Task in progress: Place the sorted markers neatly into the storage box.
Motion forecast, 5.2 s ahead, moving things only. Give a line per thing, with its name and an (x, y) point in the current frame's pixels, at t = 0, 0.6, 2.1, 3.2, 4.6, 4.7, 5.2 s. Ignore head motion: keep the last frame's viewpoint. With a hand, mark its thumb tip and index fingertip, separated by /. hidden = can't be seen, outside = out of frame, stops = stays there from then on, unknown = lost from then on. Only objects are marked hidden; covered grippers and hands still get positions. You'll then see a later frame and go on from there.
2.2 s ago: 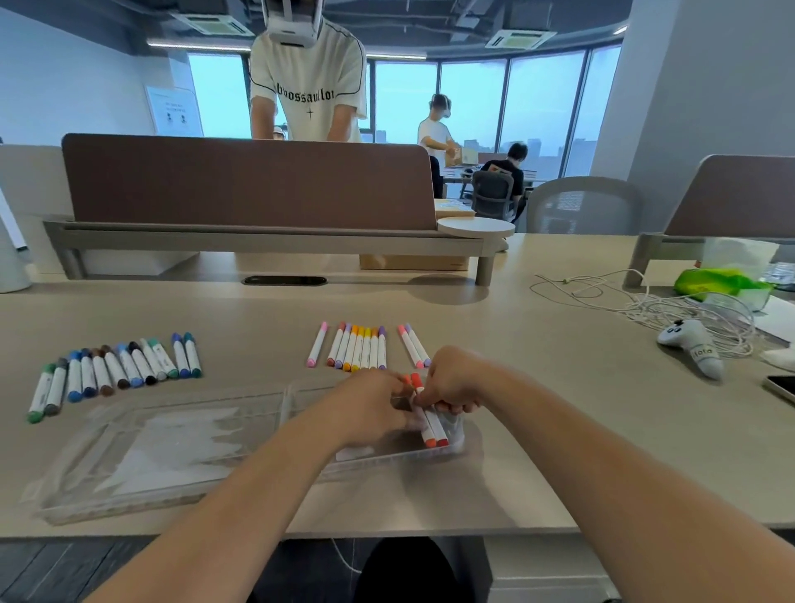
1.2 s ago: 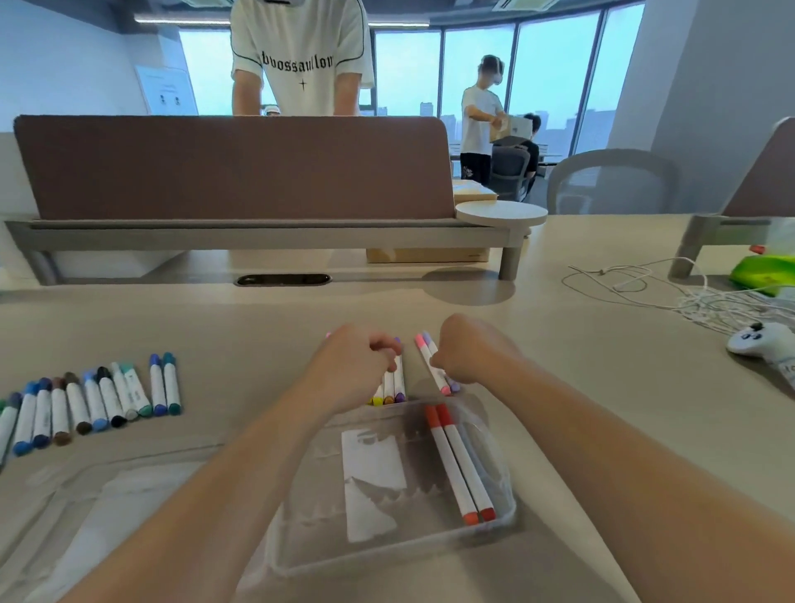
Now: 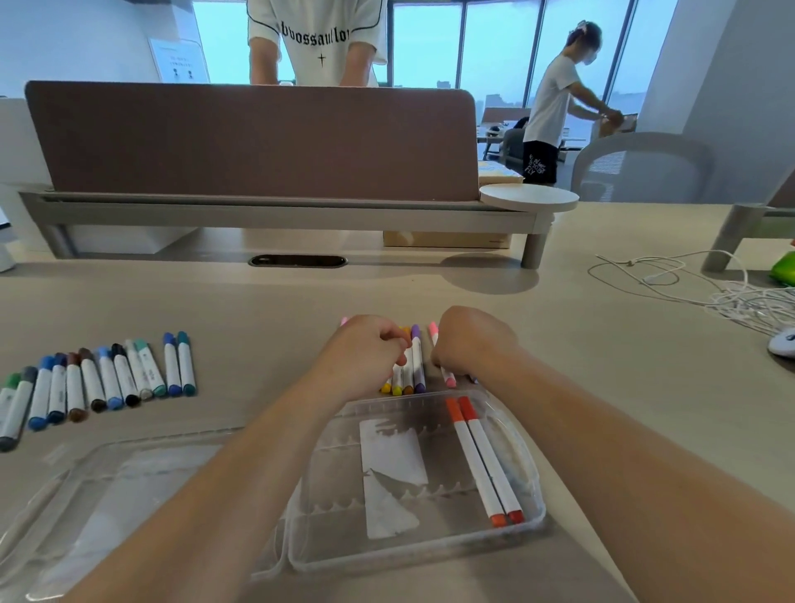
brownish-red capped marker: hidden hidden (350, 367) (461, 471) (460, 459) stops
coral pink capped marker: (441, 356) (427, 355) (427, 355) (427, 355) (434, 355) (435, 355) (445, 467)
left hand: (401, 332)/(414, 343) (362, 325)/(378, 335) (300, 320)/(322, 324) (467, 457)/(462, 435) (398, 338)/(402, 362) (396, 340)/(401, 364) (416, 443)/(434, 425)
right hand: (446, 351)/(450, 349) (422, 332)/(424, 340) (351, 338)/(353, 344) (479, 434)/(507, 471) (442, 367)/(447, 371) (434, 360)/(446, 372) (437, 456)/(479, 483)

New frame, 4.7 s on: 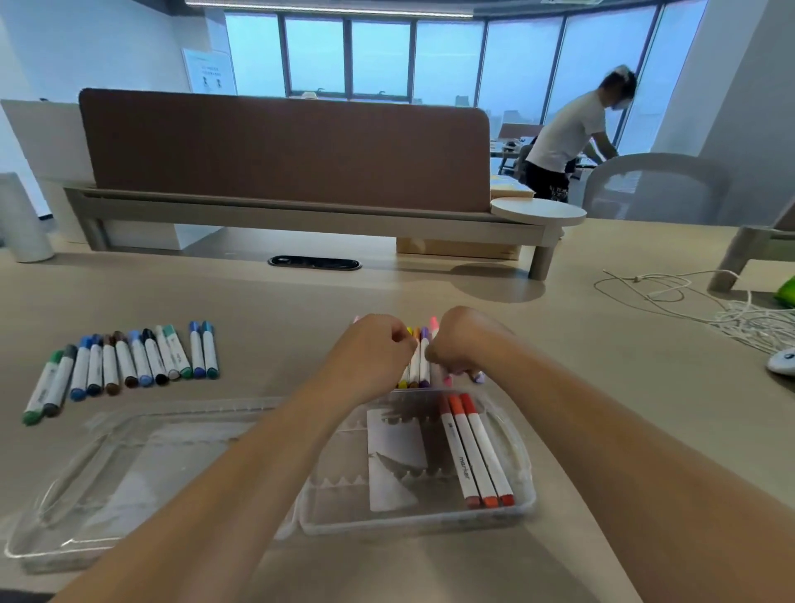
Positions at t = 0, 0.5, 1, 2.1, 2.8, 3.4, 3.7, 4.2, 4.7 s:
coral pink capped marker: (440, 352) (441, 435) (444, 449) (446, 461) stops
light pink capped marker: (343, 350) (343, 350) (343, 350) (342, 351) (405, 389) (428, 448) (429, 456) stops
left hand: (405, 336)/(408, 359) (418, 429)/(436, 414) (451, 459)/(454, 426) (310, 318)/(322, 326) (374, 391)/(380, 379) (434, 455)/(436, 422) (444, 470)/(445, 433) (402, 370)/(406, 368) (389, 334)/(405, 343)
right hand: (439, 357)/(450, 369) (437, 441)/(474, 464) (450, 435)/(474, 450) (331, 330)/(349, 334) (407, 390)/(414, 409) (430, 429)/(460, 454) (430, 438)/(463, 455) (429, 384)/(449, 399) (425, 355)/(432, 366)

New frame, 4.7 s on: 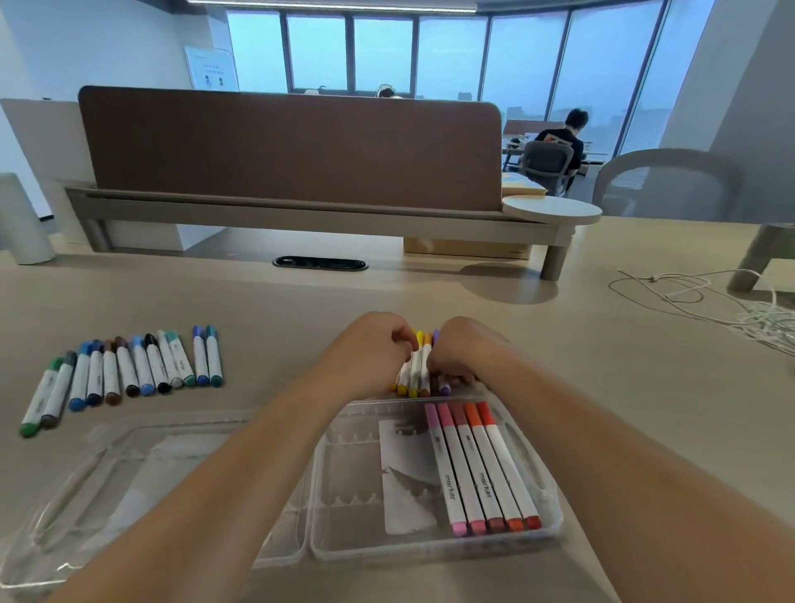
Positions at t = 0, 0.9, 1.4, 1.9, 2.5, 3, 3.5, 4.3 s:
dark purple capped marker: (441, 364) (431, 472) (432, 477) (427, 469) (432, 475) stops
left hand: (401, 340)/(418, 350) (398, 447)/(421, 411) (446, 483)/(445, 421) (429, 428)/(433, 411) (368, 321)/(385, 334) (390, 320)/(400, 334) (443, 329)/(456, 338) (363, 322)/(376, 326)
right hand: (438, 361)/(446, 373) (432, 443)/(459, 475) (422, 459)/(463, 466) (436, 442)/(461, 458) (409, 348)/(423, 359) (412, 339)/(429, 348) (473, 337)/(497, 353) (401, 338)/(414, 344)

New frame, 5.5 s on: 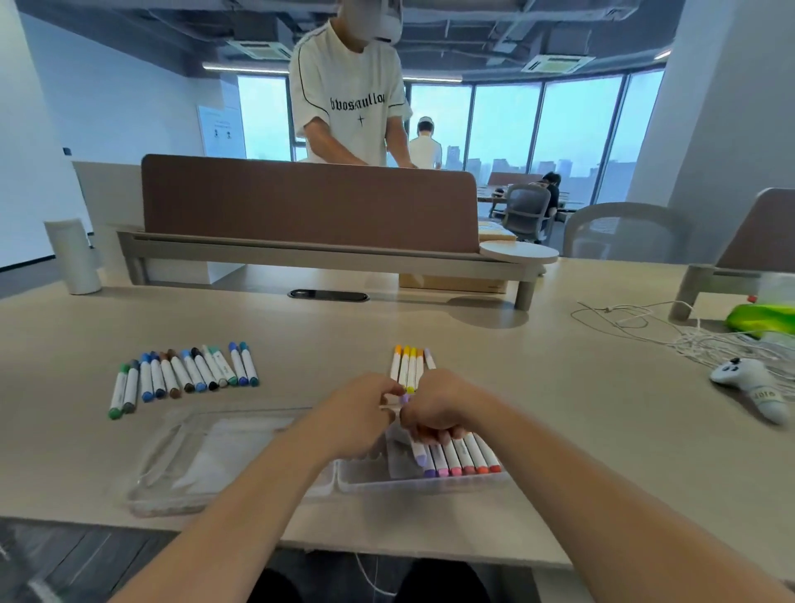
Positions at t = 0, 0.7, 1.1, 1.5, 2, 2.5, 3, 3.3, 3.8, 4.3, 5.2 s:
lavender capped marker: (414, 431) (413, 445) stops
pale periwinkle capped marker: (430, 359) (430, 359) (430, 359) (437, 361) (408, 407) (400, 442) stops
ochre capped marker: (420, 366) (420, 366) (420, 366) (420, 366) (420, 366) (420, 366) (420, 366) (420, 366) (422, 373) (426, 359) (387, 431)
left hand: (388, 406)/(403, 391) (423, 450)/(414, 427) (413, 362)/(421, 364) (420, 351)/(426, 363) (381, 379)/(388, 375) (410, 439)/(404, 418) (409, 444)/(403, 429) (394, 365)/(398, 368) (395, 351)/(411, 357) (379, 351)/(395, 352) (383, 430)/(389, 403)
right hand: (415, 420)/(428, 437) (415, 428)/(437, 434) (440, 373)/(453, 380) (437, 367)/(443, 372) (411, 399)/(422, 411) (403, 418)/(423, 434) (397, 423)/(420, 432) (420, 378)/(432, 391) (422, 372)/(429, 379) (431, 357)/(433, 367) (389, 418)/(408, 428)

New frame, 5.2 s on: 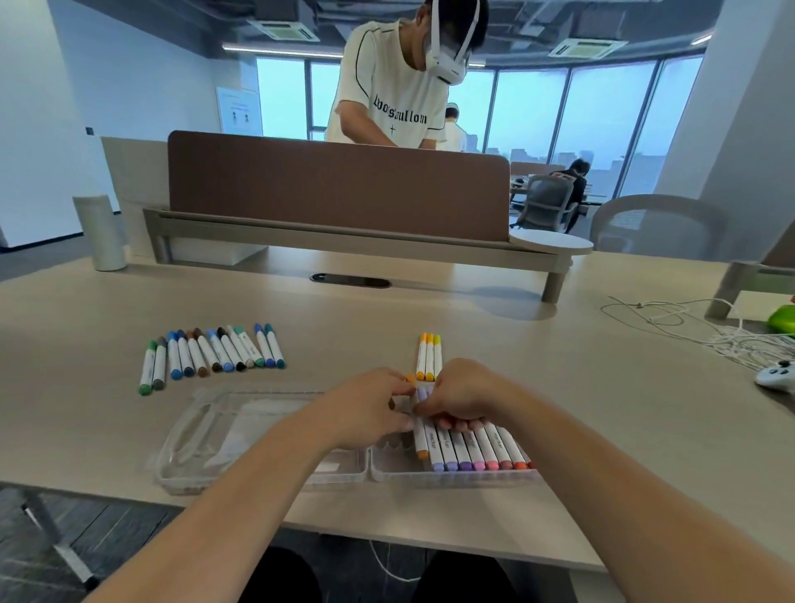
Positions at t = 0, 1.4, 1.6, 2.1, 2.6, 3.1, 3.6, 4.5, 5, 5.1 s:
ochre capped marker: (419, 420) (417, 439) stops
orange capped marker: (421, 356) (421, 356) (411, 356) (399, 361) (407, 432) (409, 434) (402, 437) stops
golden yellow capped marker: (430, 357) (430, 357) (430, 357) (430, 357) (430, 357) (430, 357) (430, 357) (399, 369) (393, 417) (396, 416)
left hand: (416, 419)/(421, 392) (400, 322)/(407, 328) (391, 324)/(400, 331) (383, 369)/(386, 354) (396, 420)/(409, 407) (419, 447)/(406, 408) (417, 337)/(418, 343) (374, 351)/(383, 346) (390, 405)/(395, 371) (400, 408)/(397, 363)
right hand: (422, 406)/(443, 418) (413, 351)/(427, 348) (413, 356)/(422, 354) (408, 372)/(421, 383) (410, 416)/(433, 429) (409, 421)/(434, 426) (434, 357)/(452, 363) (403, 365)/(411, 378) (403, 393)/(426, 413) (394, 395)/(426, 416)

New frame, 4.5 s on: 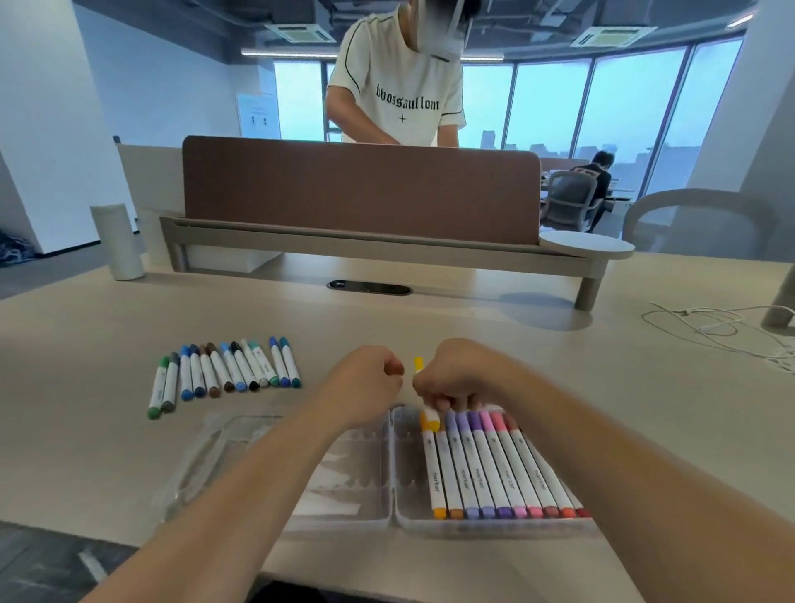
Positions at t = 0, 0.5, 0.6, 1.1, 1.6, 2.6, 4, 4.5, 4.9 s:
golden yellow capped marker: (425, 394) (419, 451) (422, 450) (421, 469) (417, 467) (392, 462) stops
lemon yellow capped marker: (470, 378) (470, 378) (470, 378) (470, 378) (470, 378) (427, 411) (377, 461) (362, 449) (362, 449)
left hand: (396, 372)/(406, 365) (415, 436)/(419, 395) (426, 440)/(422, 385) (431, 469)/(428, 400) (443, 452)/(427, 422) (397, 384)/(401, 363) (384, 465)/(380, 402) (278, 373)/(280, 381) (233, 335)/(245, 351)
right hand: (429, 388)/(438, 404) (429, 421)/(457, 448) (419, 424)/(457, 451) (411, 448)/(439, 452) (430, 435)/(449, 454) (430, 403)/(442, 421) (371, 440)/(395, 441) (314, 379)/(327, 382) (307, 371)/(309, 368)

